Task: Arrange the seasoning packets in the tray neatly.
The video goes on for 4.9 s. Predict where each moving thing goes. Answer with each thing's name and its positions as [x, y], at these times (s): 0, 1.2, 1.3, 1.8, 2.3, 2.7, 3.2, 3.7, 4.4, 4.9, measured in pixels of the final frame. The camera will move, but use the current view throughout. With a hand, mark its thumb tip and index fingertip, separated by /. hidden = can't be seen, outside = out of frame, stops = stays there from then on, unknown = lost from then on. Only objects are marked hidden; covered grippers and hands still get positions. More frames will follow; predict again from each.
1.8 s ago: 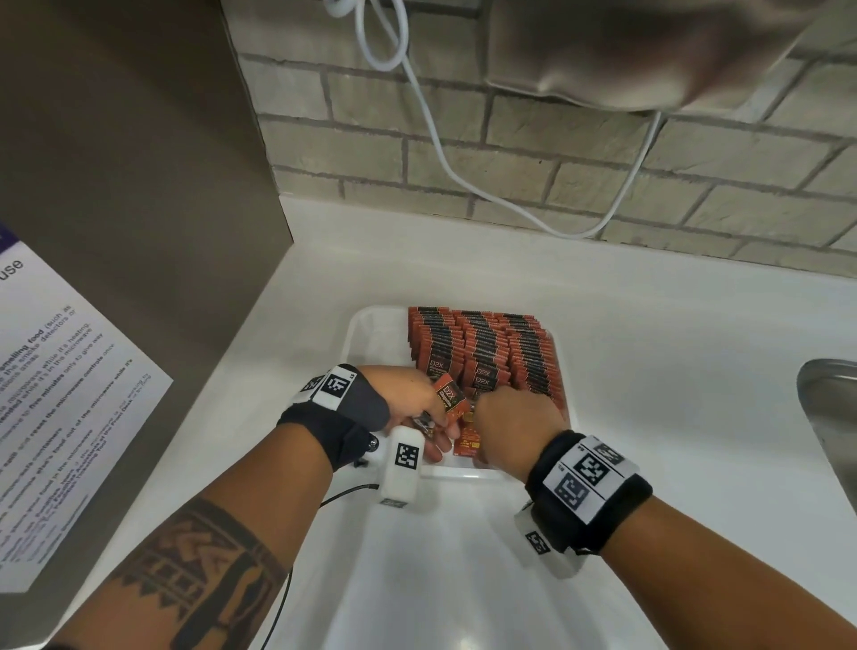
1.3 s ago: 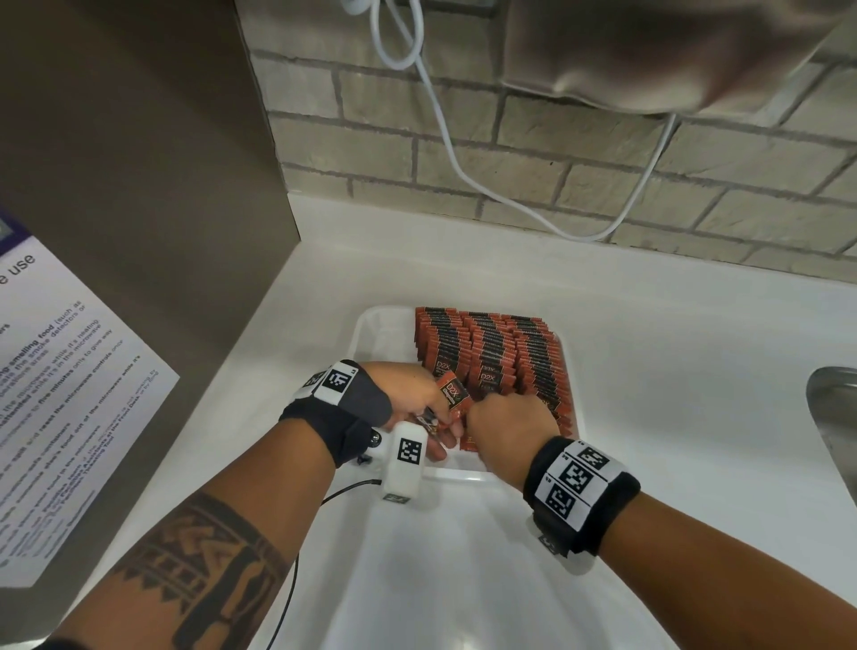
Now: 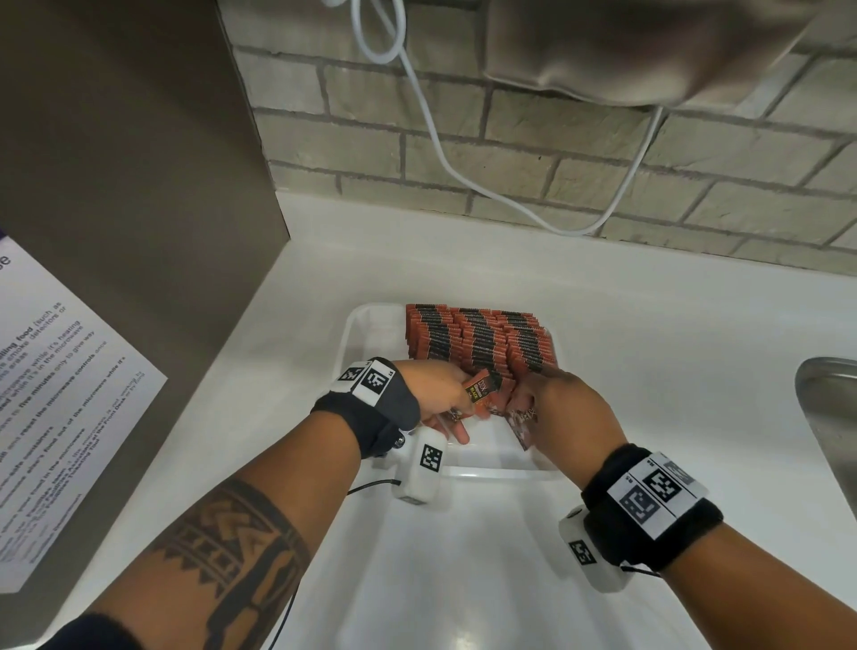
red and black seasoning packet: [481, 389] [479, 396] [481, 396] [478, 397] [478, 399] [478, 402] [462, 383] [432, 321] hidden hidden
orange-red seasoning packet: [520, 422] [541, 403] [543, 402] [546, 406] [538, 414] [538, 415] hidden hidden hidden hidden
left hand: [475, 409]/[486, 409] [475, 419]/[480, 415] [476, 420]/[479, 416] [477, 420]/[482, 412] [475, 423]/[481, 416] [477, 424]/[485, 413] [467, 411]/[485, 407] [440, 355]/[442, 339] [419, 410]/[407, 419] [427, 406]/[429, 414]
right hand: [531, 416]/[520, 397] [534, 428]/[533, 430] [537, 431]/[529, 426] [529, 440]/[523, 423] [528, 442]/[519, 438] [528, 444]/[515, 432] [498, 388]/[492, 372] [456, 313]/[452, 313] [454, 354]/[447, 365] [455, 357]/[447, 369]

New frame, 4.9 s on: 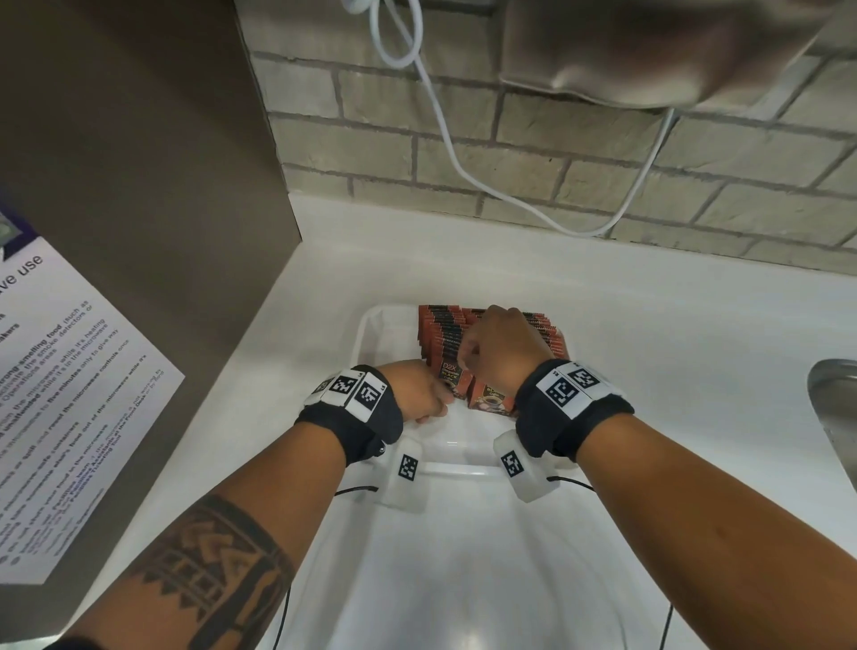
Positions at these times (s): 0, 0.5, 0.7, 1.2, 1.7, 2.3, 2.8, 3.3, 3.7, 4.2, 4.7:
orange-red seasoning packet: hidden [547, 425] [547, 425] [547, 425] [557, 428] [558, 415] [558, 415] [558, 408] [560, 413] [559, 412] [560, 404]
left hand: [439, 405]/[441, 413] [445, 402]/[454, 401] [426, 383]/[440, 385] [494, 445]/[504, 457] [498, 450]/[521, 433] [512, 429]/[519, 422] [511, 426]/[518, 422] [514, 423]/[516, 420] [515, 426]/[513, 428] [521, 448]/[526, 425] [535, 454]/[536, 418]
right hand: [467, 357]/[459, 369] [518, 310]/[502, 324] [589, 328]/[578, 331] [569, 401]/[574, 399] [551, 443]/[553, 430] [564, 409]/[562, 396] [556, 427]/[557, 394] stops

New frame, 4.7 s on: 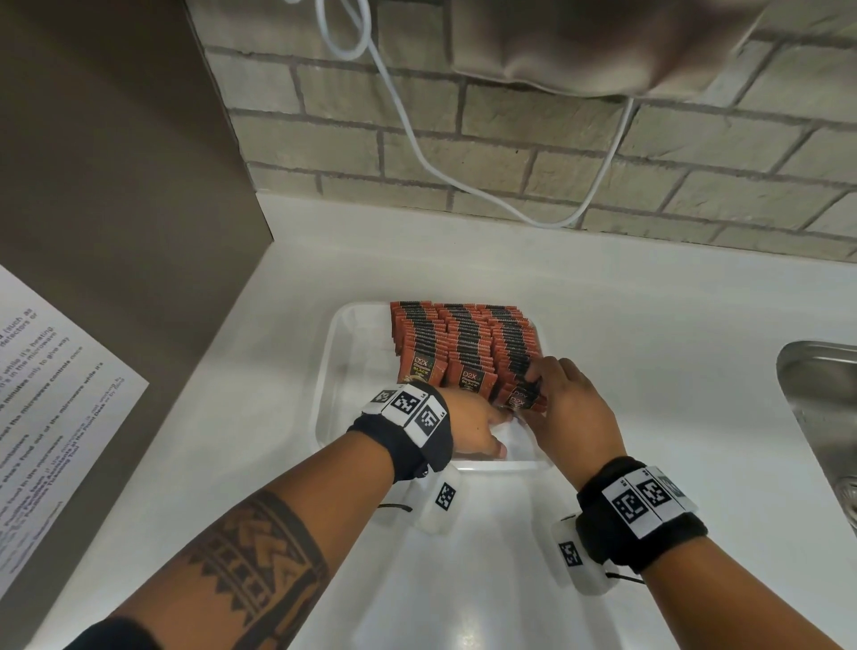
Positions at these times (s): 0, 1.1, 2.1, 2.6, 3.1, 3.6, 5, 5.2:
left hand: [507, 446]/[510, 410] [506, 440]/[502, 435] [489, 432]/[472, 414] [486, 434]/[471, 412] [489, 434]/[470, 414] [487, 438]/[472, 415] [515, 447]/[493, 437] [515, 442]/[499, 422]

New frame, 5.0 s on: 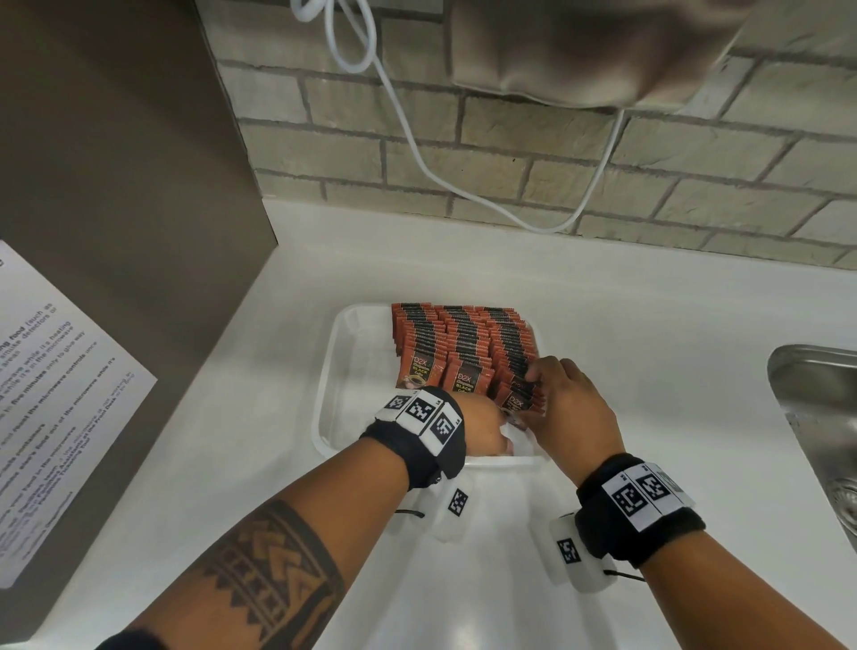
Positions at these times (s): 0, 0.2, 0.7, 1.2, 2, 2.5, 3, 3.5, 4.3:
left hand: [512, 444]/[491, 435] [512, 439]/[496, 420] [509, 437]/[499, 422] [485, 434]/[466, 440] [483, 422]/[467, 406] [485, 415]/[471, 399] [496, 428]/[477, 430] [493, 431]/[487, 431] [302, 361]/[310, 350]
right hand: [518, 416]/[532, 382] [517, 418]/[535, 380] [513, 418]/[540, 363] [510, 424]/[538, 364] [507, 413]/[539, 364] [507, 413]/[538, 363] [509, 419]/[538, 363] [517, 420]/[549, 357] [563, 398]/[556, 391]

